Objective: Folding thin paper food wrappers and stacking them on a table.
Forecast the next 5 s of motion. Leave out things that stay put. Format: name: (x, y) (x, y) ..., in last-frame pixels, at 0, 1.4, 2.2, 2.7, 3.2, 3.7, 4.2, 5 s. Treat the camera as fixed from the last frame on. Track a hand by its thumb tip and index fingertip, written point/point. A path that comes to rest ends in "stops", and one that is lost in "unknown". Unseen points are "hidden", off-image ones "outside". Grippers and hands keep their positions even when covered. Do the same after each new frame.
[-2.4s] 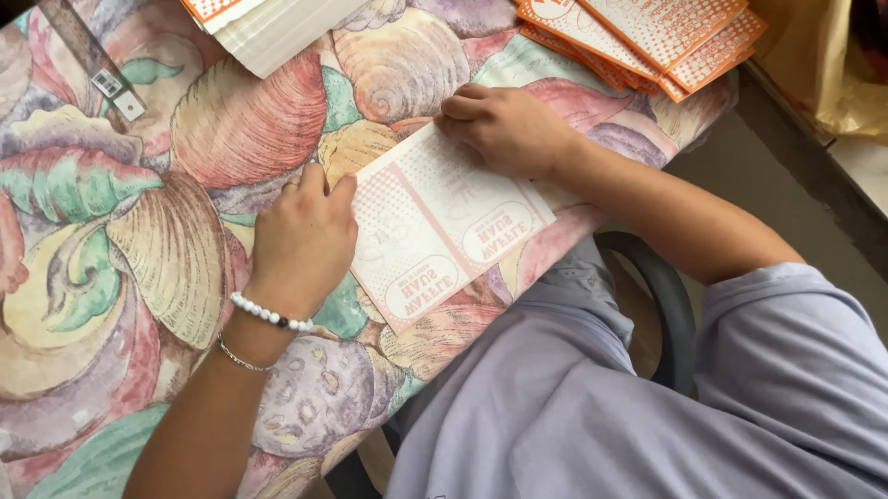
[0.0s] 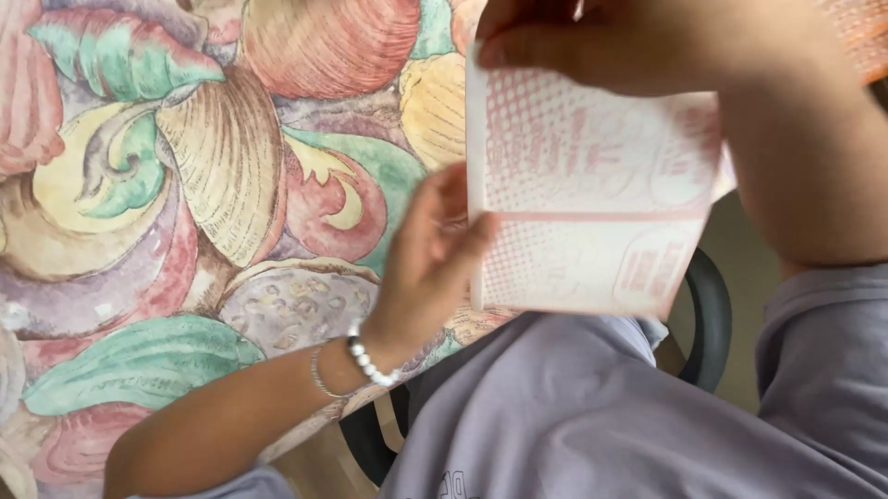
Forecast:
white and orange printed paper wrapper: (597, 194) (523, 178) (524, 195) (522, 188) (522, 191) (523, 198) (528, 201) (531, 200)
left hand: (490, 225)/(482, 169) (449, 165)/(428, 108) (447, 163)/(431, 119) (444, 167)/(429, 115) (447, 165)/(436, 101) (426, 144)/(421, 82) (458, 155)/(466, 103) (460, 163)/(463, 106)
right hand: (492, 37)/(483, 48) (432, 102)/(438, 99) (463, 107)/(507, 120) (455, 114)/(490, 121) (462, 120)/(471, 123) (454, 121)/(466, 123) (532, 113)/(526, 116) (565, 117)/(537, 104)

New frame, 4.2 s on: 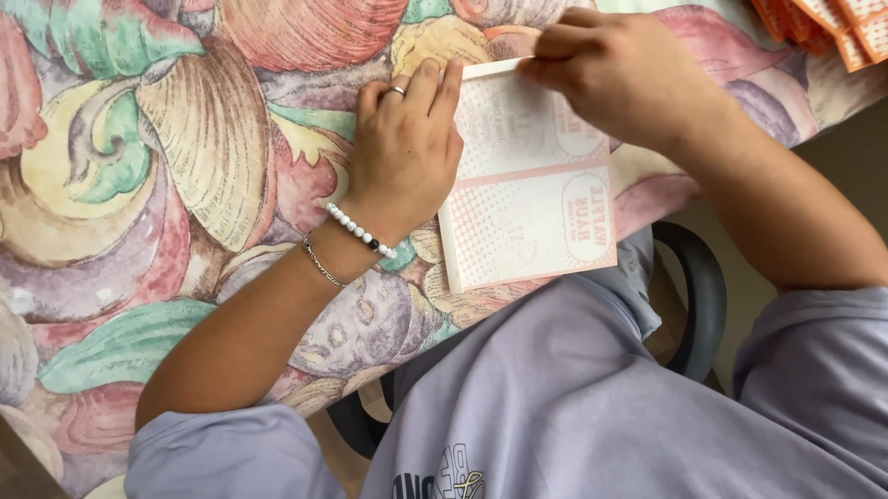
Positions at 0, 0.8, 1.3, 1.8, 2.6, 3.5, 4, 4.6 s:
white and orange printed paper wrapper: (527, 172) (532, 171) (530, 170) (527, 171) (522, 170) (529, 162) (624, 35) (609, 53)
left hand: (450, 120)/(459, 60) (453, 129)/(456, 64) (460, 129)/(475, 57) (459, 130)/(472, 63) (451, 114)/(460, 69) (480, 91)/(463, 76) (504, 33)/(510, 2) (500, 30)/(499, 13)
right hand: (535, 71)/(528, 74) (573, 75)/(541, 59) (581, 69)/(517, 58) (611, 58)/(632, 76) (578, 76)/(568, 54) (600, 96)/outside (699, 39)/(725, 9) (675, 70)/(728, 7)

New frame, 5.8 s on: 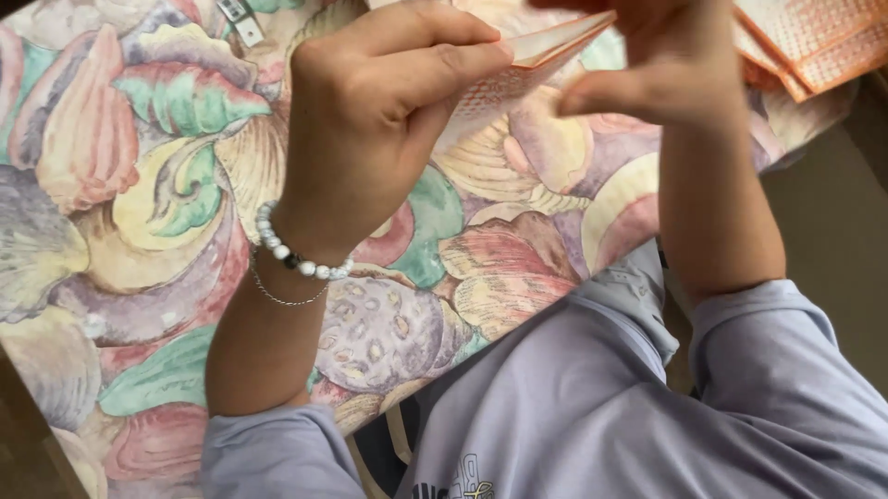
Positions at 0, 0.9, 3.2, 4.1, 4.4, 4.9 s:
white and orange printed paper wrapper: (513, 72) (521, 92) (503, 101) (547, 158) stops
left hand: (473, 53)/(510, 54) (487, 33)/(479, 21) (465, 22)/(467, 44) (500, 195)/(501, 145) (506, 212)/(501, 147) (505, 216)/(501, 146)
right hand: (573, 116)/outside (533, 57)/(555, 39) (476, 131)/(520, 72) (520, 212)/(524, 209) (535, 205)/(518, 205) (567, 199)/(550, 188)

